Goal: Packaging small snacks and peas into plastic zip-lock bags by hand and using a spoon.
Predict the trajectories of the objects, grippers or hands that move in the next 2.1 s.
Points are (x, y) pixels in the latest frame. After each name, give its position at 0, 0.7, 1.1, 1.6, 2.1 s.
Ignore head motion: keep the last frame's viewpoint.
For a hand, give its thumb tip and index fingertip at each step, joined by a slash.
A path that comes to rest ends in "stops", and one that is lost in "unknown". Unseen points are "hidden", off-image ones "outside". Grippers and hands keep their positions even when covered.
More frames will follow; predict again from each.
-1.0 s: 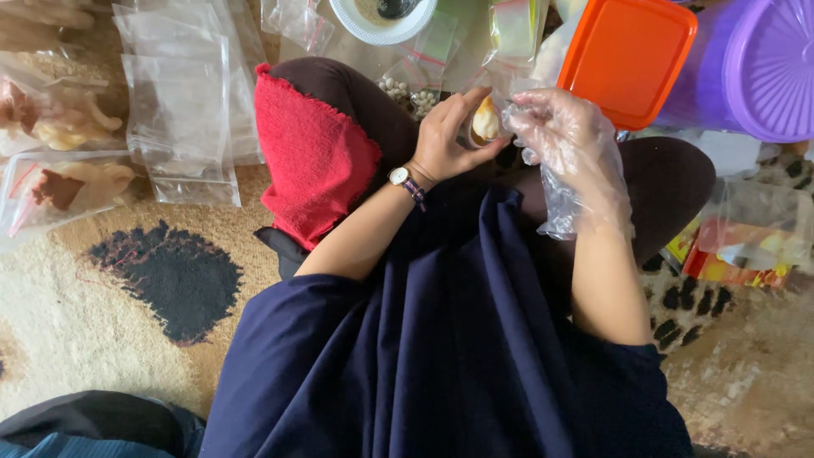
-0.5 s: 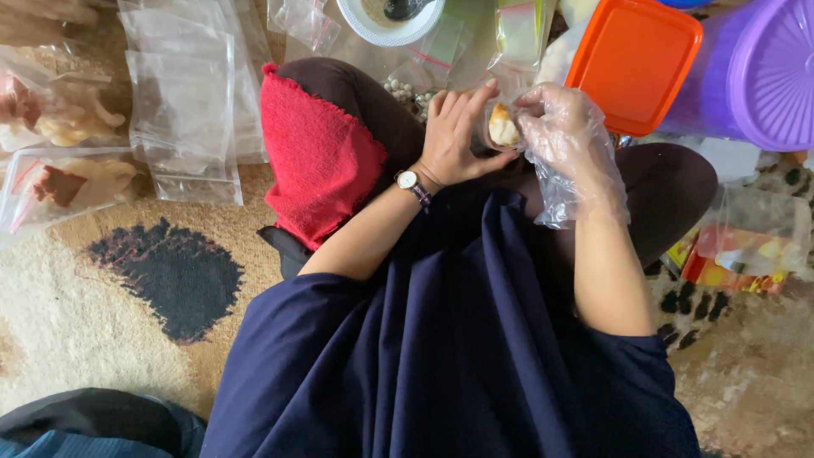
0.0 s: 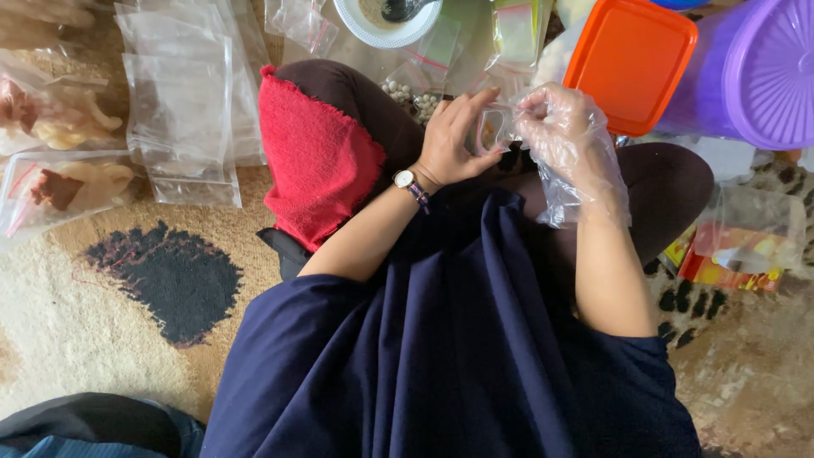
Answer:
orange-brown snack piece: hidden (519, 106) (508, 110) (493, 113) (488, 118)
right hand: (525, 122)/(521, 111) (524, 111)/(515, 96) (523, 125)/(506, 96) (502, 119)/(507, 104) (509, 113)/(515, 101)

